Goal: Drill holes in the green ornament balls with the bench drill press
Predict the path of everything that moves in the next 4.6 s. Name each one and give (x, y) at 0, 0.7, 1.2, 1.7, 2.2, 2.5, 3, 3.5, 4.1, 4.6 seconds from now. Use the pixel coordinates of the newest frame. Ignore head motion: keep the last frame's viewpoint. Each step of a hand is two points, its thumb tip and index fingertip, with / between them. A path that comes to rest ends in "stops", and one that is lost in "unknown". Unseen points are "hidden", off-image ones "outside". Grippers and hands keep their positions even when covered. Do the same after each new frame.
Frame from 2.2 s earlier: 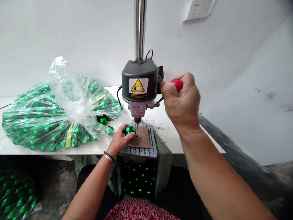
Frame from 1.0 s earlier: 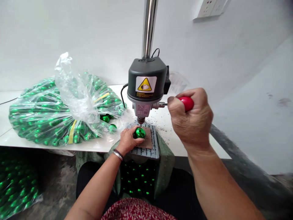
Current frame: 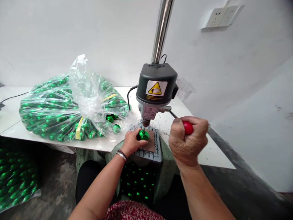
drill press lever with red knob: (187, 128) (196, 95) (195, 97) (196, 98) (196, 98) (195, 99) (195, 98) (194, 97) (194, 99) (194, 116)
green ornament ball: (143, 136) (142, 142) hidden hidden hidden hidden hidden hidden hidden hidden
green ornament ball: (116, 129) (116, 129) (117, 128) (122, 126) (128, 138) (133, 134) (141, 134) (140, 133) (145, 134) hidden
left hand: (146, 142)/(144, 135) (144, 151)/(144, 137) (117, 127)/(115, 127) (124, 129)/(123, 119) (124, 144)/(132, 132) (134, 141)/(133, 131) (141, 138)/(141, 129) (141, 135)/(141, 130) (145, 140)/(146, 130) unknown
right hand: (177, 118)/(179, 121) (180, 89)/(186, 94) (180, 91)/(186, 95) (180, 91)/(185, 96) (180, 92)/(185, 96) (180, 90)/(185, 96) (179, 90)/(182, 97) (181, 90)/(183, 96) (180, 90)/(182, 97) (180, 107)/(186, 113)

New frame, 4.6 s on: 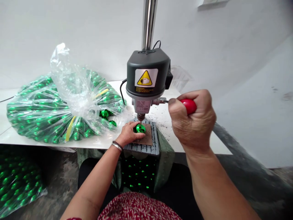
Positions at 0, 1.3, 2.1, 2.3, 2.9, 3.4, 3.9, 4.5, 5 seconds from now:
drill press lever with red knob: (188, 106) (181, 123) (191, 82) (191, 82) (191, 84) (190, 85) (189, 85) (189, 85) (189, 90)
green ornament ball: hidden (138, 129) (125, 186) hidden hidden hidden hidden hidden hidden
green ornament ball: (112, 125) (112, 125) (112, 125) (112, 124) (120, 127) (120, 122) (135, 128) (136, 128) (140, 129)
right hand: (173, 98)/(180, 103) (168, 114)/(172, 117) (171, 78)/(182, 81) (173, 78)/(180, 82) (173, 80)/(180, 84) (172, 80)/(182, 84) (170, 78)/(177, 85) (171, 78)/(176, 85) (171, 82)/(177, 89)

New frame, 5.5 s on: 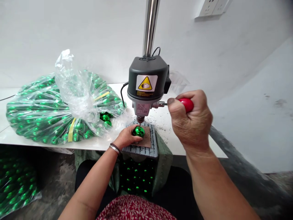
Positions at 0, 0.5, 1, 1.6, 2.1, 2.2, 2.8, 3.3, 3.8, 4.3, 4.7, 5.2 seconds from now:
drill press lever with red knob: (186, 105) (185, 109) (181, 120) (186, 105) (187, 88) (187, 88) (187, 91) (186, 91) (187, 92) (187, 98) (184, 115) (180, 123)
green ornament ball: (139, 132) (139, 132) (139, 132) (139, 132) (135, 152) (135, 152) hidden hidden hidden hidden hidden hidden
green ornament ball: (108, 124) (108, 124) (108, 124) (108, 124) (113, 125) (114, 126) (121, 127) (134, 130) (138, 132) stops
left hand: (141, 140)/(141, 128) (141, 139)/(141, 129) (141, 139)/(140, 129) (141, 140)/(141, 129) (116, 124)/(118, 122) (111, 126)/(111, 123) (121, 125)/(123, 122) (136, 132)/(134, 124) (139, 138)/(138, 127) stops
right hand: (171, 98)/(177, 104) (170, 103)/(175, 108) (170, 112)/(172, 116) (170, 100)/(175, 104) (170, 84)/(179, 89) (171, 84)/(179, 88) (170, 86)/(180, 90) (171, 85)/(176, 91) (170, 84)/(174, 90) (169, 91)/(176, 96) (171, 105)/(176, 110) (169, 116)/(170, 119)

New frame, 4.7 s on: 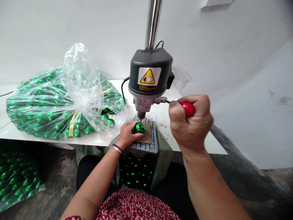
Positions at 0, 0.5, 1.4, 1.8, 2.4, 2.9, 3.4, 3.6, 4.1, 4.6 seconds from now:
drill press lever with red knob: (188, 109) (183, 118) (192, 85) (192, 85) (192, 87) (190, 88) (190, 88) (190, 88) (189, 99) (187, 106)
green ornament ball: (140, 128) (139, 129) (136, 134) (124, 178) hidden hidden hidden hidden hidden hidden
green ornament ball: (111, 123) (111, 123) (111, 123) (117, 124) (126, 125) (132, 126) (138, 126) (140, 128) stops
left hand: (141, 135)/(140, 123) (141, 135)/(140, 123) (139, 142)/(140, 129) (114, 122)/(116, 119) (128, 127)/(128, 121) (136, 127)/(133, 122) (141, 131)/(138, 121) (142, 133)/(141, 122) (142, 134)/(140, 122) (142, 134)/(142, 126)
right hand: (174, 99)/(179, 105) (172, 111)/(173, 115) (176, 77)/(181, 83) (174, 79)/(181, 84) (175, 80)/(180, 85) (174, 81)/(178, 87) (174, 80)/(179, 86) (174, 81)/(179, 87) (172, 92)/(179, 96) (172, 100)/(178, 103)

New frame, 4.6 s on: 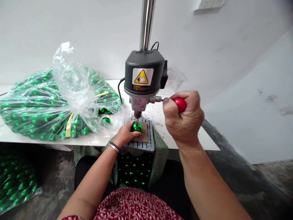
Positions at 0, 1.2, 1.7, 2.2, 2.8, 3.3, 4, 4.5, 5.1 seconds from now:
drill press lever with red knob: (179, 105) (182, 98) (183, 85) (186, 82) (187, 82) (185, 83) stops
green ornament ball: (137, 128) (135, 128) (153, 166) (153, 166) (153, 180) (142, 161) hidden hidden hidden
green ornament ball: (106, 122) (106, 122) (106, 122) (111, 118) hidden hidden (126, 137) (128, 131) (133, 127)
left hand: (139, 134)/(139, 125) (139, 134)/(137, 125) (118, 124)/(122, 122) (112, 123)/(109, 114) (147, 194)/(158, 179) (145, 175)/(147, 153) (130, 142)/(128, 129) (130, 132)/(128, 125) (133, 132)/(134, 121)
right hand: (166, 99)/(171, 102) (165, 94)/(170, 97) (166, 80)/(176, 84) (168, 76)/(180, 82) (170, 74)/(182, 85) (168, 75)/(174, 83) (169, 77)/(174, 84) (167, 78)/(176, 84) (171, 77)/(179, 85)

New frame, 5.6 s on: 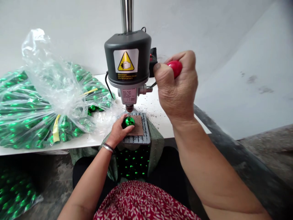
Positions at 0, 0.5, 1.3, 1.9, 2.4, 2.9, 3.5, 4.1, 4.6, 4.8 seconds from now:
drill press lever with red knob: (174, 68) (176, 71) (174, 90) (169, 105) (174, 92) (174, 63) (174, 64) (174, 64) stops
green ornament ball: (129, 122) (131, 122) (131, 122) (131, 123) (131, 123) (134, 171) hidden hidden hidden hidden
green ornament ball: hidden hidden hidden hidden hidden hidden hidden (106, 120) (125, 121) (126, 121)
left hand: (132, 126)/(129, 117) (134, 127)/(131, 117) (134, 127)/(133, 119) (134, 127)/(132, 119) (134, 128)/(132, 119) (119, 128)/(120, 121) (104, 110)/(105, 107) (102, 113)/(107, 115) (128, 124)/(126, 119) (129, 124)/(128, 119)
right hand: (158, 62)/(167, 70) (156, 66)/(165, 72) (158, 87)/(166, 91) (157, 99)/(160, 102) (158, 86)/(162, 90) (156, 61)/(166, 63) (155, 58)/(163, 66) (154, 59)/(163, 67) (156, 57)/(161, 66) (155, 57)/(161, 66)

